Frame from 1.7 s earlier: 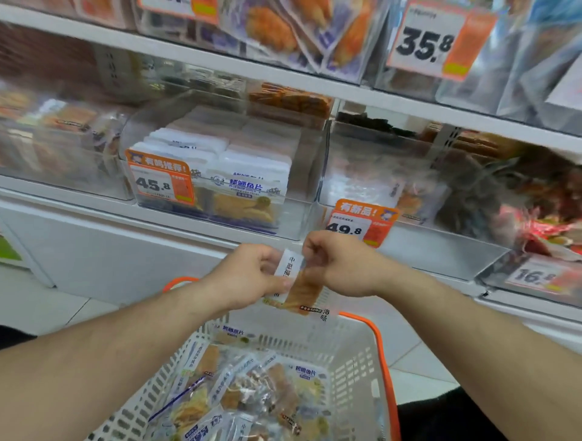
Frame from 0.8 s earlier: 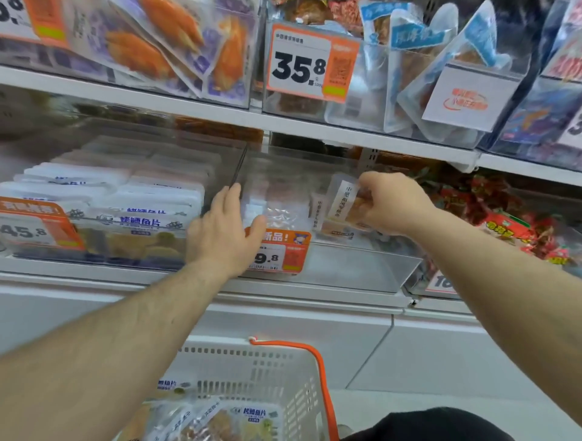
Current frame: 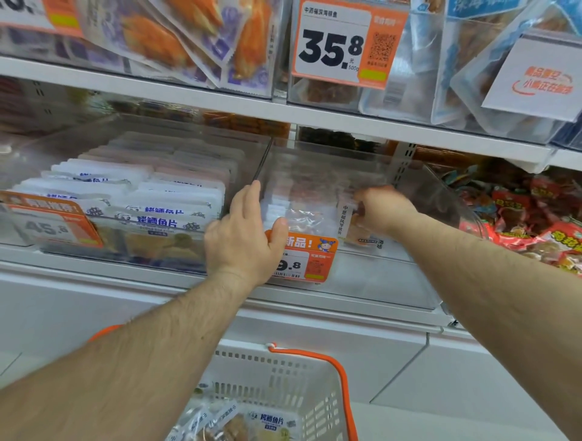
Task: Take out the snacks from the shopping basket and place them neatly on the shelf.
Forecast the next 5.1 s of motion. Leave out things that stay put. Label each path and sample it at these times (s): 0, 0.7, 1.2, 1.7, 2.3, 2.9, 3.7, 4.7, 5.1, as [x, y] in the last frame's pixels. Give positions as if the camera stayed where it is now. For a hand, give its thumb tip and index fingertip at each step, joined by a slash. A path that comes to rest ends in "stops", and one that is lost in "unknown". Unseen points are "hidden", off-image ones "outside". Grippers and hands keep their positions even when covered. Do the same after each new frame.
clear snack packet with white label: hidden hidden hidden hidden outside [207, 390] [311, 295] [370, 230] [362, 227]
left hand: [283, 215]/[254, 182] [282, 213]/[256, 174] [146, 378]/[151, 373] [142, 433]/[136, 429] [148, 430]/[143, 425] [177, 385]/[175, 339] [293, 306]/[299, 286] [307, 256]/[244, 184] [307, 256]/[243, 182]
right hand: [359, 216]/[361, 213] [340, 195]/[342, 192] [204, 319]/[200, 325] outside outside [227, 355]/[217, 360] [323, 280]/[321, 282] [379, 222]/[372, 219] [373, 215]/[368, 213]

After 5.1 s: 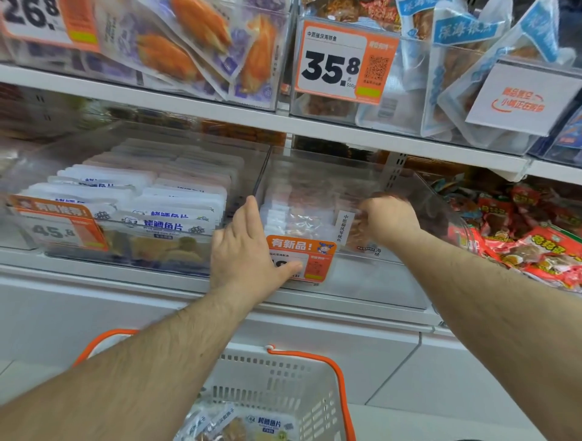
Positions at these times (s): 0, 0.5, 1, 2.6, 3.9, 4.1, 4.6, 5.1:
clear snack packet with white label: hidden hidden hidden [187, 440] [276, 313] [300, 294] [392, 208] [368, 236]
left hand: [307, 258]/[247, 188] [307, 259]/[247, 189] [241, 301]/[225, 227] [141, 418]/[140, 393] [254, 307]/[254, 312] [275, 299]/[273, 302] [315, 247]/[254, 181] [308, 253]/[245, 191]
right hand: [368, 220]/[363, 218] [363, 217]/[363, 201] [253, 256]/[262, 263] [194, 423]/[190, 427] [296, 317]/[299, 307] [318, 297]/[321, 291] [407, 206]/[406, 193] [383, 232]/[379, 226]

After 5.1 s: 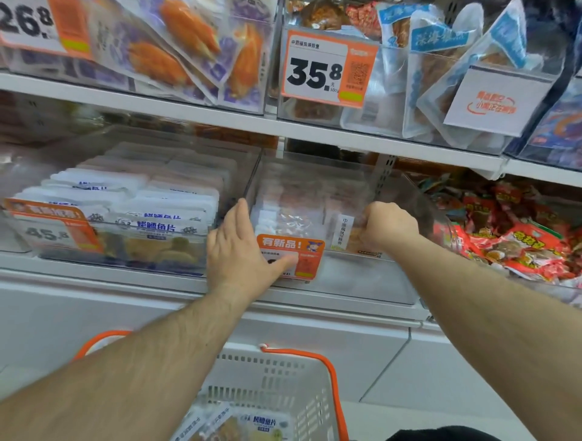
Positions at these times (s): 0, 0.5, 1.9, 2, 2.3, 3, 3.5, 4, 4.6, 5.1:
clear snack packet with white label: [356, 235] [348, 235] [343, 242] [343, 242] [343, 242] [343, 242] [343, 242] [343, 242] [343, 242] hidden
clear snack packet with white label: outside outside outside outside outside [193, 394] [217, 356] [305, 275] [368, 228] [348, 237]
left hand: [298, 251]/[236, 192] [299, 252]/[236, 193] [134, 421]/[138, 399] [133, 428]/[134, 406] [143, 413]/[153, 383] [138, 408]/[144, 377] [196, 367]/[182, 378] [280, 282]/[263, 303] [288, 256]/[231, 202] [286, 254]/[232, 200]
right hand: [371, 230]/[367, 225] [364, 228]/[362, 225] [193, 391]/[194, 387] [201, 413]/[206, 407] outside/[205, 440] [212, 373]/[211, 378] [235, 324]/[231, 336] [320, 264]/[321, 258] [382, 226]/[383, 218] [362, 229]/[360, 226]

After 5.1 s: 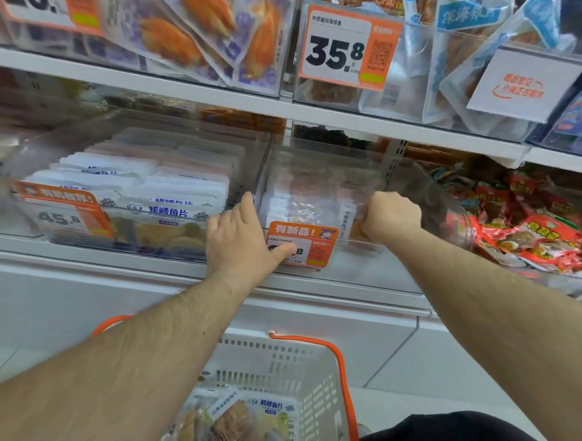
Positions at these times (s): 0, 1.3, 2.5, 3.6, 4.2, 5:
clear snack packet with white label: [234, 418] [234, 418] [228, 417] [310, 279] [389, 198] [361, 236]
left hand: [299, 241]/[244, 187] [161, 380]/[174, 338] [177, 391]/[171, 382] [293, 298]/[286, 301] [309, 238]/[248, 179] [308, 239]/[250, 179]
right hand: [373, 217]/[372, 214] [214, 336]/[218, 339] [236, 403]/[239, 405] [321, 264]/[327, 270] [404, 188]/[399, 182] [371, 218]/[373, 218]

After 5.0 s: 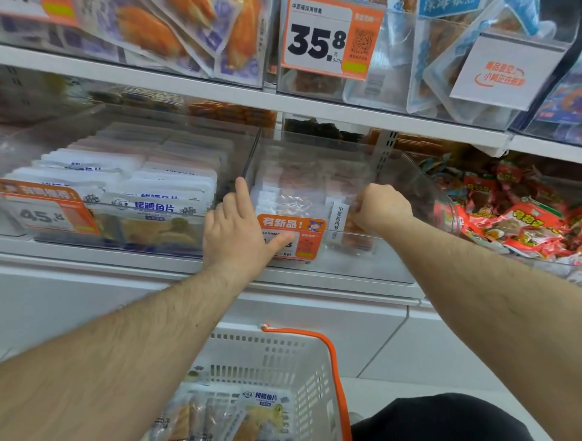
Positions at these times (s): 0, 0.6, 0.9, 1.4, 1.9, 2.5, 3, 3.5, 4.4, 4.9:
clear snack packet with white label: [242, 427] [242, 427] [242, 427] [242, 427] [239, 440] [242, 434] [243, 377] [270, 329] [374, 189] [353, 234]
left hand: [296, 231]/[237, 172] [282, 243]/[233, 175] [212, 305]/[210, 263] [152, 385]/[139, 373] [161, 393]/[153, 384] [166, 397]/[170, 374] [180, 375]/[185, 340] [241, 331]/[227, 351] [295, 235]/[230, 176] [291, 234]/[231, 177]
right hand: [360, 210]/[362, 209] [313, 192]/[313, 187] [220, 253]/[218, 256] [218, 390]/[218, 400] outside/[250, 410] outside/[249, 432] [251, 357]/[247, 353] [272, 307]/[270, 300] [371, 188]/[370, 179] [346, 223]/[352, 221]

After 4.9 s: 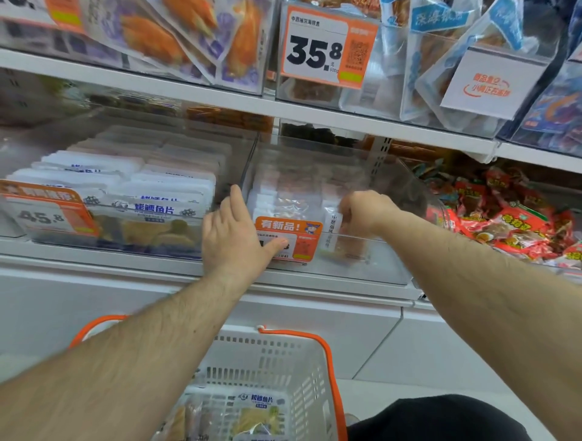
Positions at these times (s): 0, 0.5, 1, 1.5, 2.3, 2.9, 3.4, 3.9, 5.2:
clear snack packet with white label: hidden hidden hidden hidden [207, 438] [201, 343] [232, 307] [309, 263] [347, 247]
left hand: [289, 236]/[230, 180] [285, 238]/[231, 180] [190, 345]/[193, 301] [157, 370]/[162, 339] [151, 364]/[135, 358] [157, 377]/[152, 346] [207, 319]/[209, 310] [298, 275]/[293, 264] [280, 249]/[229, 184]
right hand: [342, 226]/[347, 224] [337, 205]/[343, 195] [216, 283]/[215, 285] [185, 414]/[195, 416] [199, 424]/[193, 421] [227, 340]/[216, 338] [260, 292]/[269, 267] [314, 260]/[308, 245] [338, 206]/[333, 194]

